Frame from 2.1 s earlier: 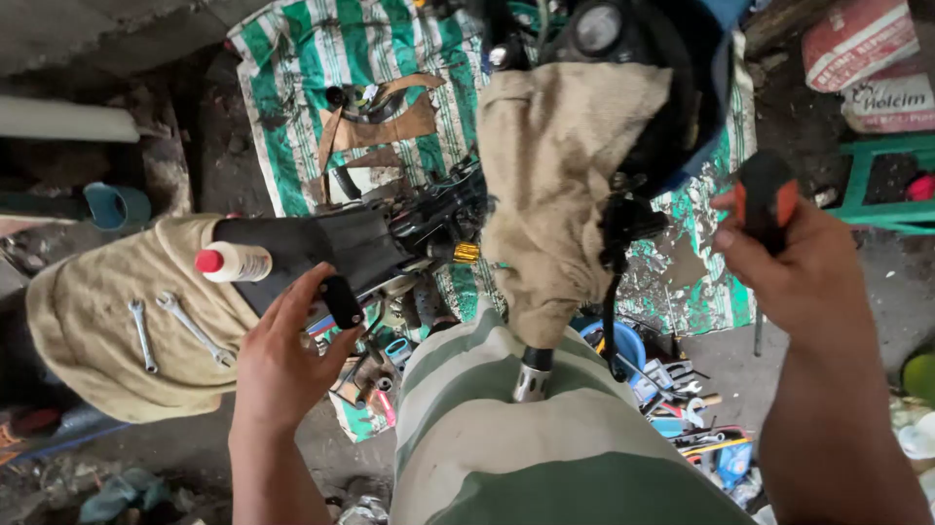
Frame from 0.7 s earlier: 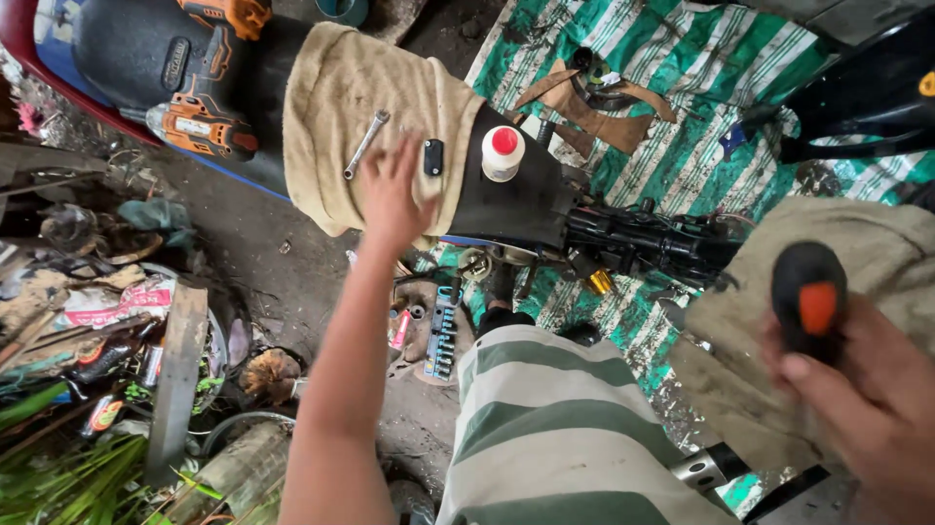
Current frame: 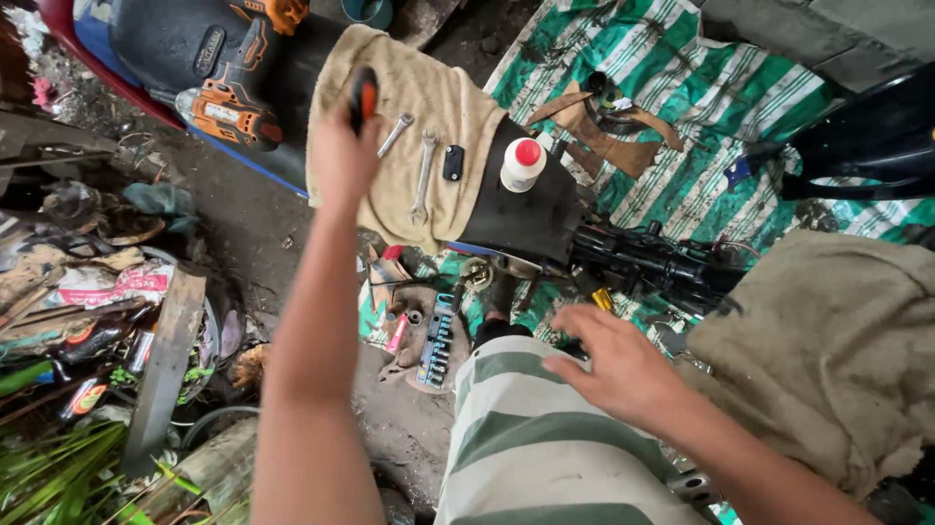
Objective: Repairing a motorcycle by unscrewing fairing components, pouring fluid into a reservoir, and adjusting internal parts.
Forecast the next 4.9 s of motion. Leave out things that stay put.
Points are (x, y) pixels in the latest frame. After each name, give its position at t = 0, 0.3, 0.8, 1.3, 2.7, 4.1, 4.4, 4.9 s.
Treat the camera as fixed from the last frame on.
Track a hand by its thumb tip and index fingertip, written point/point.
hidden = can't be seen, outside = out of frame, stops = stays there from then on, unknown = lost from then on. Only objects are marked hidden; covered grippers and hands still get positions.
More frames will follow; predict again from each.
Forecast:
orange and black screwdriver: (361, 111) (374, 109) (382, 106) (418, 146) stops
white plastic fluid bottle: (522, 166) (522, 166) (522, 166) (522, 166) hidden outside outside (933, 523)
red bottle cap: (527, 152) (527, 152) (527, 152) (527, 152) hidden hidden outside (927, 482)
left hand: (380, 118)/(361, 92) (384, 117)/(377, 96) (386, 126)/(360, 97) (371, 112)/(355, 107) outside outside outside (913, 498)/(889, 463)
right hand: (547, 361)/(553, 327) (575, 394)/(579, 355) (697, 497)/(701, 476) (802, 520)/(831, 506) outside outside outside outside

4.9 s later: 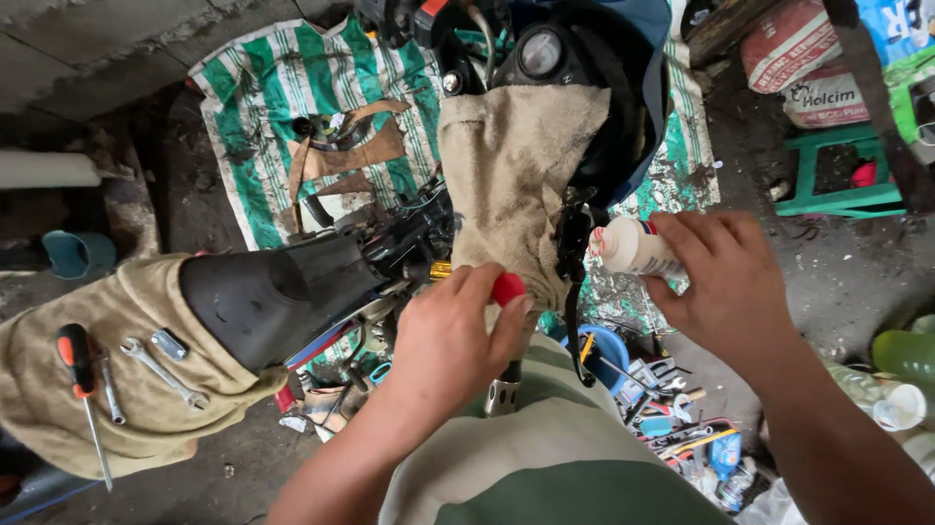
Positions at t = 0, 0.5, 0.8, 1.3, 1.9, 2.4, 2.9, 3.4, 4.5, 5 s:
white plastic fluid bottle: (643, 248) (640, 243) (638, 243) (641, 244) (642, 245) (641, 245) (625, 273) (550, 353) (399, 366) (386, 371)
red bottle cap: (508, 289) (471, 316) (474, 324) (476, 330) (476, 335) (476, 335) (531, 315) (522, 366) (341, 403) (344, 390)
left hand: (524, 300)/(501, 290) (479, 332)/(465, 295) (482, 340)/(467, 310) (481, 345)/(469, 315) (482, 350)/(467, 317) (482, 350)/(472, 314) (538, 338)/(537, 290) (536, 383)/(529, 337) (363, 408)/(331, 395) (359, 402)/(343, 375)
right hand: (652, 272)/(656, 220) (656, 269)/(649, 216) (653, 269)/(649, 213) (657, 271)/(651, 214) (664, 272)/(650, 213) (653, 269)/(651, 216) (619, 308)/(636, 252) (555, 362)/(564, 319) (401, 387)/(368, 351) (390, 403)/(355, 354)

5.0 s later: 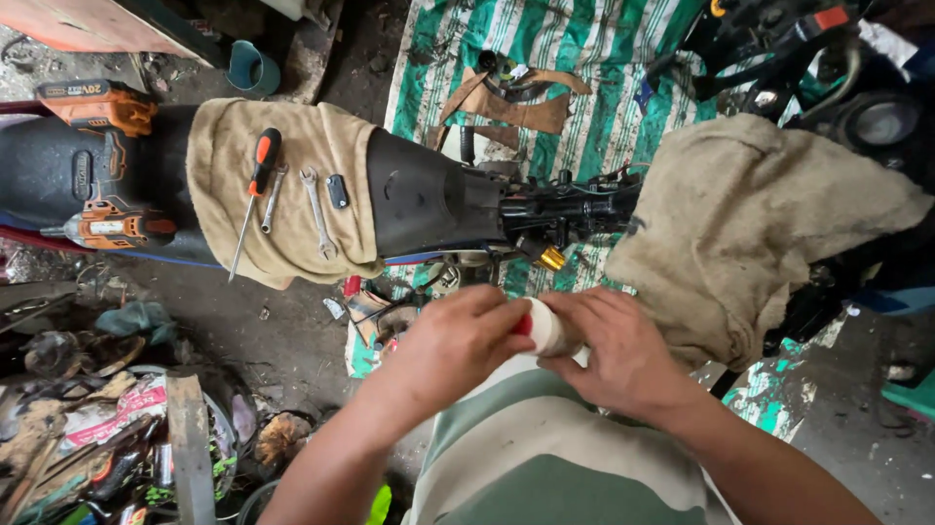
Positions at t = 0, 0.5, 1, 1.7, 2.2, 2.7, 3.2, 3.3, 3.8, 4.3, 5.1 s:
white plastic fluid bottle: (551, 327) (389, 180) stops
red bottle cap: (522, 324) (368, 171) stops
stained beige rag: (752, 226) (752, 226) (752, 226) (770, 235) (784, 227) (788, 231) (792, 245) stops
black brake lever: (722, 392) (722, 392) (722, 392) (722, 392) (722, 392) (711, 386) (702, 381) (700, 380) (699, 379) (695, 380) (686, 378)
left hand: (535, 342)/(528, 310) (377, 177)/(371, 158) (399, 184)/(379, 148) (751, 355)/(778, 336) (764, 340)/(774, 329) (688, 377)/(670, 315) (703, 432)/(651, 399) (700, 437)/(670, 413) (691, 434)/(692, 392) (668, 425)/(677, 382) (683, 432)/(687, 394)
right hand: (538, 356)/(539, 298) (617, 409)/(628, 353) (688, 416)/(706, 393) (760, 383)/(782, 380) (776, 338)/(799, 338) (714, 379)/(738, 372) (704, 427)/(699, 408) (698, 434)/(694, 413) (688, 430)/(686, 418) (675, 420)/(676, 412) (661, 413)/(664, 411)

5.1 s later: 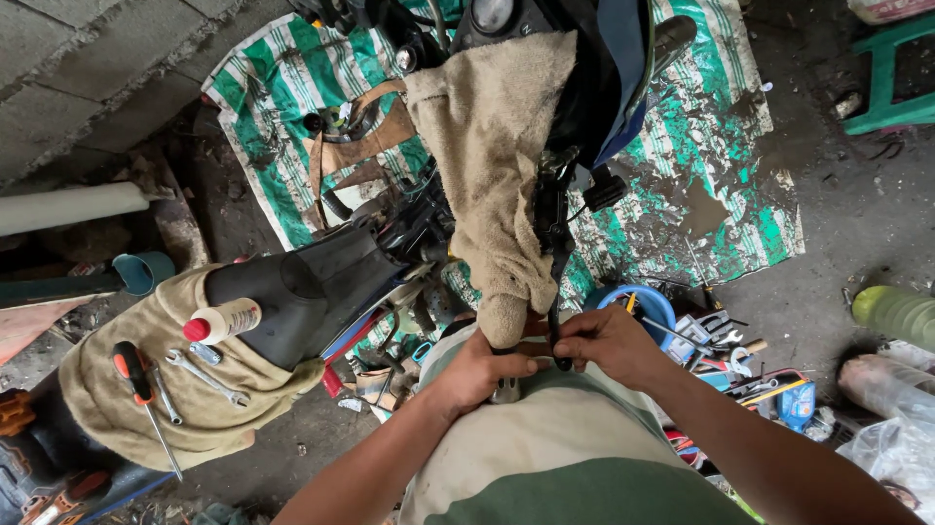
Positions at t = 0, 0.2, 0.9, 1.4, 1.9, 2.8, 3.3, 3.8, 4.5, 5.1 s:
left hand: (550, 366)/(544, 326) (548, 365)/(541, 328) (564, 368)/(554, 329) (543, 373)/(540, 324) (534, 372)/(542, 310) (536, 370)/(546, 311) (542, 369)/(550, 314) (544, 369)/(552, 314) (560, 372)/(560, 333) (560, 368)/(563, 339)
right hand: (552, 349)/(556, 344) (550, 348)/(555, 344) (539, 347)/(545, 344) (550, 349)/(555, 346) (583, 348)/(582, 338) (556, 377)/(566, 354) (547, 385)/(557, 358) (551, 383)/(558, 357) (542, 389)/(557, 360) (531, 392)/(543, 355)

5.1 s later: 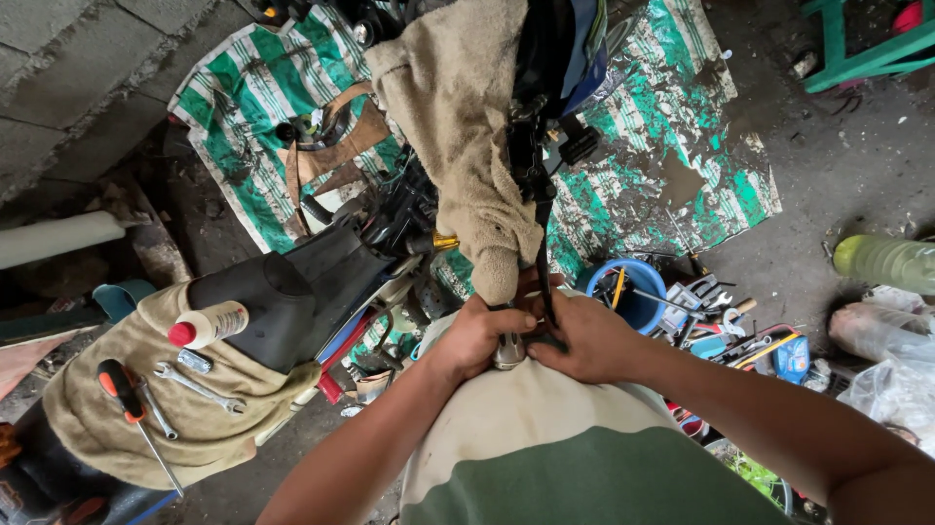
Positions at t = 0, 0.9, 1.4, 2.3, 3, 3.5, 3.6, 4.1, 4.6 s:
black brake lever: (544, 268) (542, 272) (554, 263) (563, 254) (561, 251) (571, 252) stops
left hand: (554, 314)/(554, 286) (552, 321)/(553, 286) (550, 322)/(550, 276) (532, 329)/(542, 270) (531, 330)/(544, 271) (525, 330)/(542, 273) stops
right hand: (529, 351)/(537, 315) (533, 354)/(547, 323) (552, 345)/(573, 321) (569, 333)/(583, 313) (590, 328)/(582, 283) (621, 292)/(624, 314) (625, 301)/(629, 318) (613, 378)/(617, 388) (669, 389)/(674, 394)

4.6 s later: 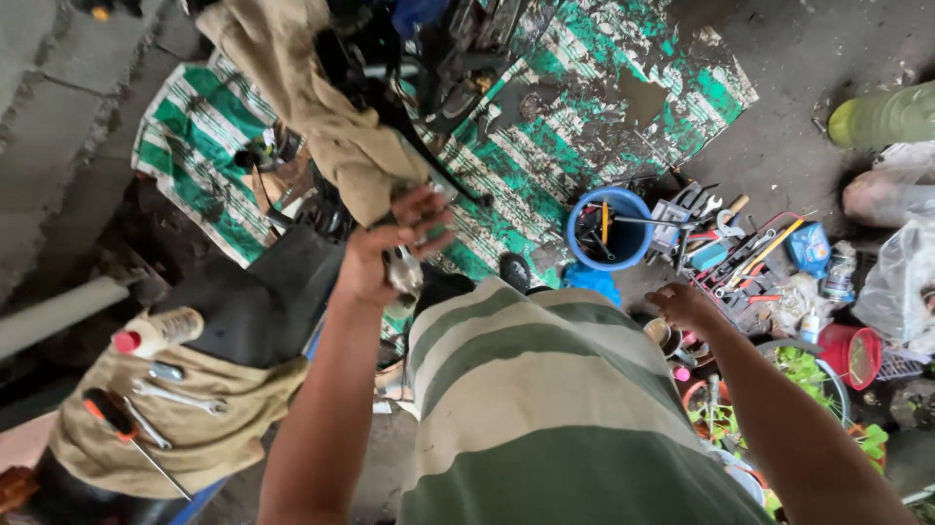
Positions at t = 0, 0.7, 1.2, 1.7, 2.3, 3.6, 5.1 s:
left hand: (409, 240)/(428, 188) (411, 227)/(424, 183) (415, 210)/(428, 166) (415, 206)/(429, 161) stops
right hand: (644, 292)/(653, 297) (667, 300)/(677, 303) (663, 305)/(671, 309) (659, 300)/(667, 303) (655, 296)/(663, 299) (655, 293)/(662, 296) (650, 294)/(657, 294)

